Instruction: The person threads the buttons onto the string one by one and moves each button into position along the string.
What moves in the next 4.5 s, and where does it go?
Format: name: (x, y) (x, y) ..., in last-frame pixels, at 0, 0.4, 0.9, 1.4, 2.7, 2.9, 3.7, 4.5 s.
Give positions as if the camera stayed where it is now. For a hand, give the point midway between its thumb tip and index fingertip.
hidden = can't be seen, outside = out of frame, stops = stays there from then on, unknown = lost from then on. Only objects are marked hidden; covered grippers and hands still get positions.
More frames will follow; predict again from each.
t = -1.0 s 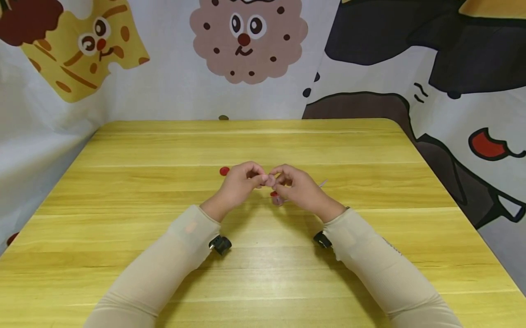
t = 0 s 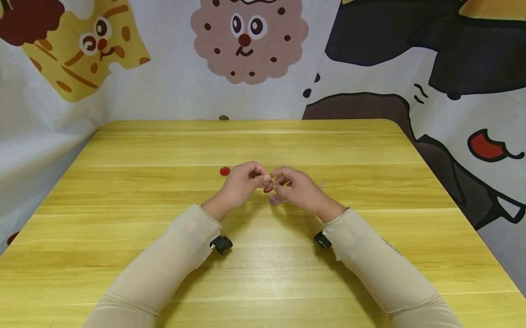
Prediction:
pale pink button: (268, 186) (270, 189) (270, 190) (271, 193) (275, 193) stops
left hand: (270, 178) (272, 179) (272, 178) (271, 177) (269, 180) (269, 180) (263, 176) (245, 166)

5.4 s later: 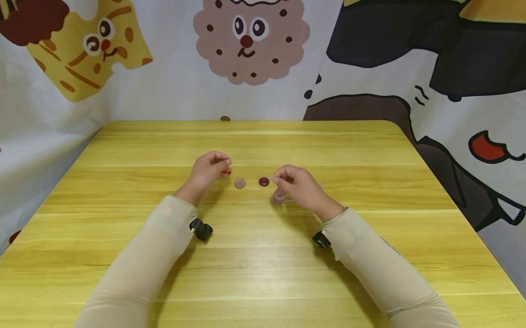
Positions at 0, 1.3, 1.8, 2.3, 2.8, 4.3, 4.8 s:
left hand: (230, 161) (225, 161) (228, 165) (229, 171) (229, 172) (231, 170) (233, 166)

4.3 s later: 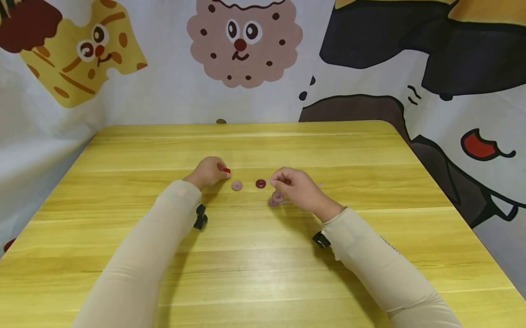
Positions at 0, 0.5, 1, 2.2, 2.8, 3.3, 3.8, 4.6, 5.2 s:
bright red button: (225, 170) (227, 166) (228, 158) (250, 168) (257, 174) (261, 176) (264, 178) (267, 181) (268, 181)
left hand: (228, 173) (230, 169) (230, 160) (253, 171) (260, 177) (264, 179) (267, 181) (270, 182) (271, 182)

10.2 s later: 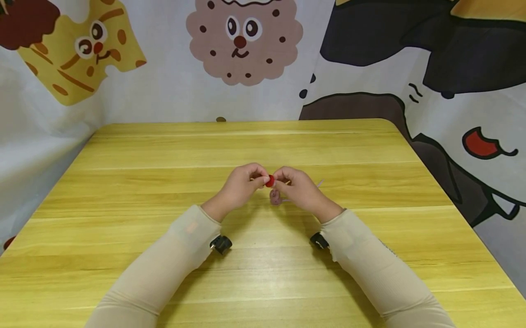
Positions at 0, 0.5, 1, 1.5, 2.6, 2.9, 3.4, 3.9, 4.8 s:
bright red button: (270, 181) (270, 181) (268, 182) (268, 190) (270, 193) (271, 195) (274, 194) stops
left hand: (270, 179) (270, 180) (269, 179) (270, 178) (269, 175) (268, 175) (268, 176) (267, 177) (257, 170)

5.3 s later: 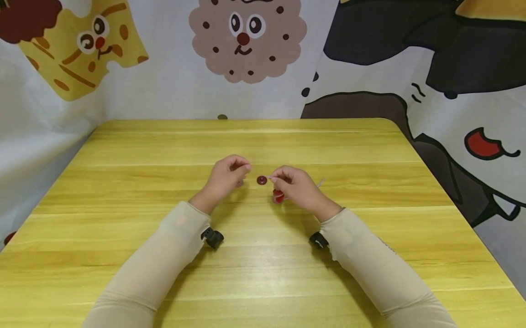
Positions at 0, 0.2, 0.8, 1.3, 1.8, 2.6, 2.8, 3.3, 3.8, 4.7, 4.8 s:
left hand: (251, 166) (249, 166) (243, 167) (242, 168) (240, 173) (242, 179) (242, 179) (242, 185) stops

